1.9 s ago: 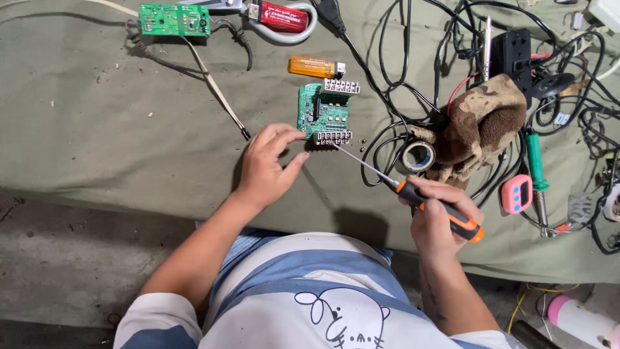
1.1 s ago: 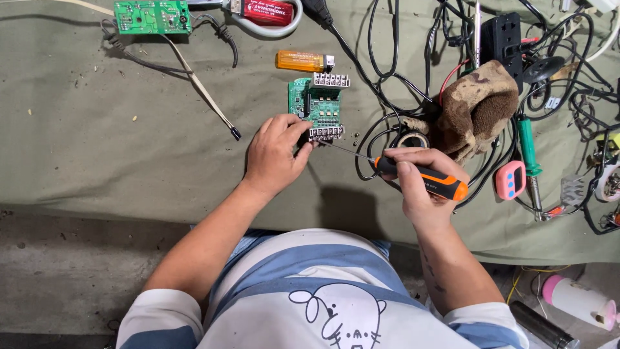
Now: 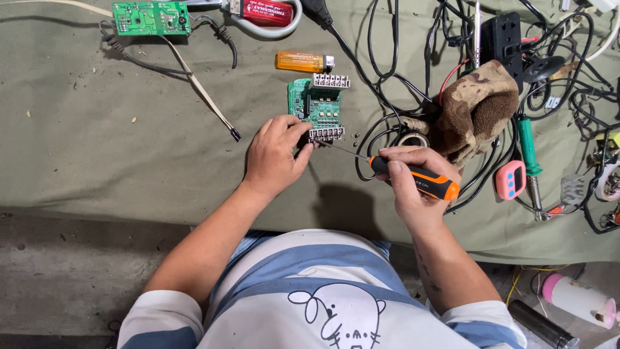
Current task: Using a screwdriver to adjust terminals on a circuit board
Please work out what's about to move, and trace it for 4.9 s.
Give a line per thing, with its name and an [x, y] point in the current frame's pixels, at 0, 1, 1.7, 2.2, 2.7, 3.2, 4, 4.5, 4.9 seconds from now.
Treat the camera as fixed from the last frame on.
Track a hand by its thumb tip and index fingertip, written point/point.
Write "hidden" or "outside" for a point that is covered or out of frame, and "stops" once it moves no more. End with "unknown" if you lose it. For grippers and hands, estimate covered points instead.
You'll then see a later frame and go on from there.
orange and black screwdriver: [388, 168] [379, 170] [369, 162] [358, 152] [354, 138] [282, 166] [398, 136] [386, 135] [423, 163]
left hand: [309, 148]/[309, 128] [309, 146]/[310, 129] [306, 146]/[311, 128] [309, 145]/[311, 129] [308, 144]/[313, 134] [307, 153]/[302, 131] [305, 143]/[315, 127] [309, 143]/[314, 125] [310, 142]/[313, 141]
right hand: [390, 161]/[390, 162] [369, 157]/[372, 162] [340, 149]/[349, 154] [329, 137]/[341, 148] [320, 128]/[336, 137] [276, 174]/[284, 155] [381, 109]/[378, 136] [356, 116]/[366, 136] [419, 146]/[406, 160]

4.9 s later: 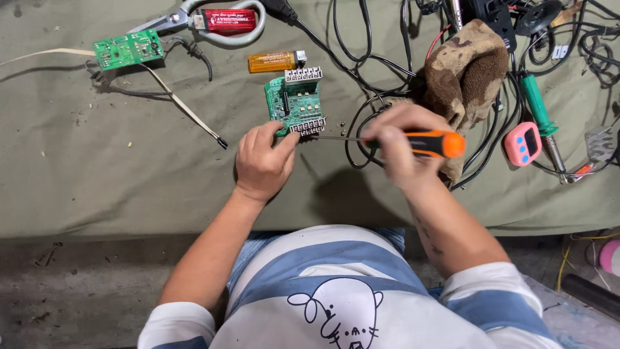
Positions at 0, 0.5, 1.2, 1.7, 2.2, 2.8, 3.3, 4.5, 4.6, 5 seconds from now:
orange and black screwdriver: [389, 141] [456, 158] [390, 177] [359, 171] [368, 190] [366, 190] [364, 190] [359, 181] [363, 178] [376, 149]
small terminal screw: hidden hidden [297, 171] [289, 150] [282, 174] [282, 174] [284, 173] [281, 163] [274, 158] [294, 138]
left hand: [292, 139]/[295, 137] [326, 156]/[319, 161] [297, 174]/[295, 173] [288, 155]/[284, 153] [278, 177]/[278, 168] [280, 177]/[278, 169] [282, 177]/[280, 168] [282, 174]/[283, 152] [282, 173]/[283, 148] [283, 169]/[282, 151]
right hand: [379, 124]/[374, 141] [471, 144]/[457, 156] [379, 182]/[379, 171] [354, 178]/[354, 171] [386, 197]/[380, 187] [385, 195]/[379, 185] [381, 197]/[377, 187] [350, 178]/[352, 178] [354, 174]/[357, 173] [376, 138]/[375, 142]

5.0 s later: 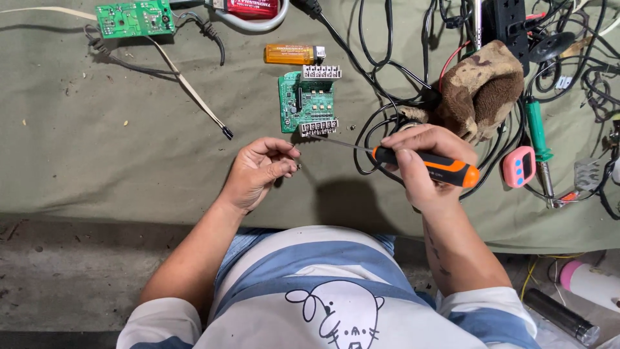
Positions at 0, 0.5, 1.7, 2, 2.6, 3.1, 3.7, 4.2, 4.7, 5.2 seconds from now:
orange and black screwdriver: [397, 158] [388, 151] [388, 151] [386, 151] [387, 151] [384, 150] [386, 157] [382, 156] [376, 140] [331, 125]
left hand: [290, 166]/[290, 146] [298, 141]/[293, 129] [300, 141]/[296, 126] [300, 140]/[296, 125] [300, 141]/[296, 126] [299, 140]/[298, 124] [300, 141]/[299, 124] [299, 141]/[300, 125] [300, 141]/[300, 125] [300, 136]/[301, 130]
right hand: [400, 147]/[396, 151] [389, 140]/[387, 145] [388, 140]/[385, 145] [386, 139]/[384, 145] [391, 139]/[388, 146] [387, 139]/[385, 144] [385, 146]/[383, 151] [380, 146]/[380, 152] [346, 125]/[355, 138] [296, 109]/[320, 122]

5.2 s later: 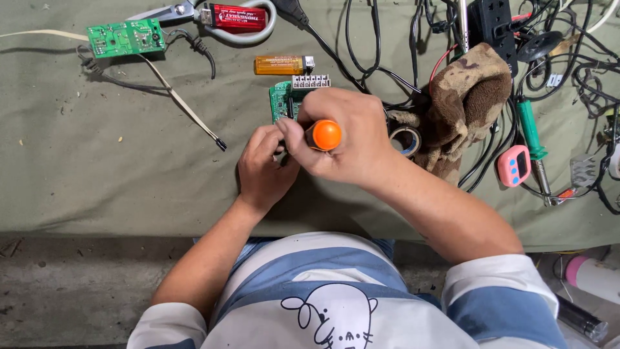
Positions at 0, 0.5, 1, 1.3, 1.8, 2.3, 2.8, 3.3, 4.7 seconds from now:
orange and black screwdriver: [319, 136] [328, 143] [305, 130] [309, 152] [316, 165] [318, 163] [321, 170] hidden [323, 171]
left hand: [293, 145]/[294, 139] [295, 158]/[296, 135] [300, 142]/[304, 137] [295, 148]/[291, 145] [305, 155]/[292, 157] [323, 179]/[312, 136] [315, 173]/[318, 140] [316, 167]/[327, 122] [328, 183]/[318, 144]
right hand: [284, 122]/[308, 133] [282, 152]/[303, 135] [318, 168]/[306, 111] [311, 175]/[298, 144] [327, 183]/[297, 160] [317, 182]/[314, 153] [304, 200]/[307, 156] [337, 171]/[303, 165] [312, 190]/[313, 157]

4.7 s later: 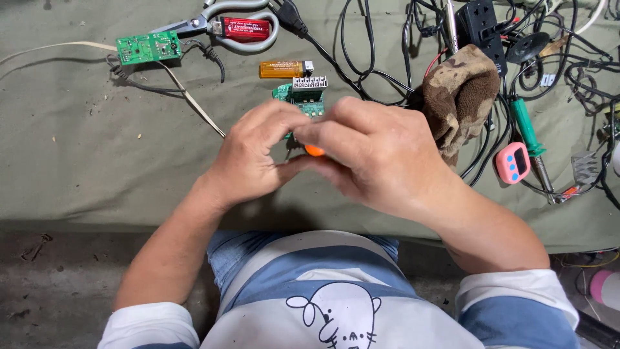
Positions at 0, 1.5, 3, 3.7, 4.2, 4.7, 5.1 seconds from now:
orange and black screwdriver: [313, 146] [339, 139] [314, 135] [325, 125] [323, 121] stops
left hand: [319, 160]/[310, 126] [297, 144]/[295, 118] [295, 146]/[300, 130] stops
right hand: [301, 158]/[301, 130] [315, 155]/[320, 136] [309, 170]/[296, 159] [328, 131]/[308, 147] [325, 126]/[308, 144] [324, 117]/[307, 136] [324, 115]/[305, 136]

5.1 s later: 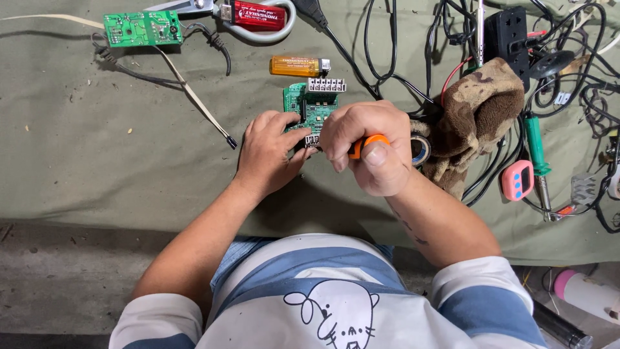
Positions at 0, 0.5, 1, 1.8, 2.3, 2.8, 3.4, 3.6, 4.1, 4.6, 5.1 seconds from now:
orange and black screwdriver: [357, 149] [354, 159] [332, 196] [480, 270] [475, 240] [439, 254] [419, 252] [418, 247] [417, 246] [449, 233] [448, 230]
green circuit board with two terminal blocks: [314, 111] [314, 111] [314, 111] [314, 111] [314, 111] [314, 111] [313, 113] [313, 116] [284, 123] [282, 121] [310, 113]
left hand: [308, 150]/[308, 134] [305, 150]/[309, 134] [301, 151]/[309, 134] [306, 158]/[299, 143] [313, 179]/[309, 176] [357, 170]/[357, 171] [371, 152]/[372, 153] [357, 150]/[365, 134] [280, 147]/[255, 106] [264, 107]/[269, 77] [301, 92]/[316, 73]
right hand: [367, 155]/[332, 164] [351, 171]/[323, 173] [313, 219]/[305, 204] [531, 272]/[483, 258] [502, 228]/[485, 226] [404, 217]/[395, 227] [393, 211]/[388, 217] [394, 206]/[389, 212] [391, 204]/[388, 210] [404, 196]/[400, 209] [399, 197]/[401, 198]

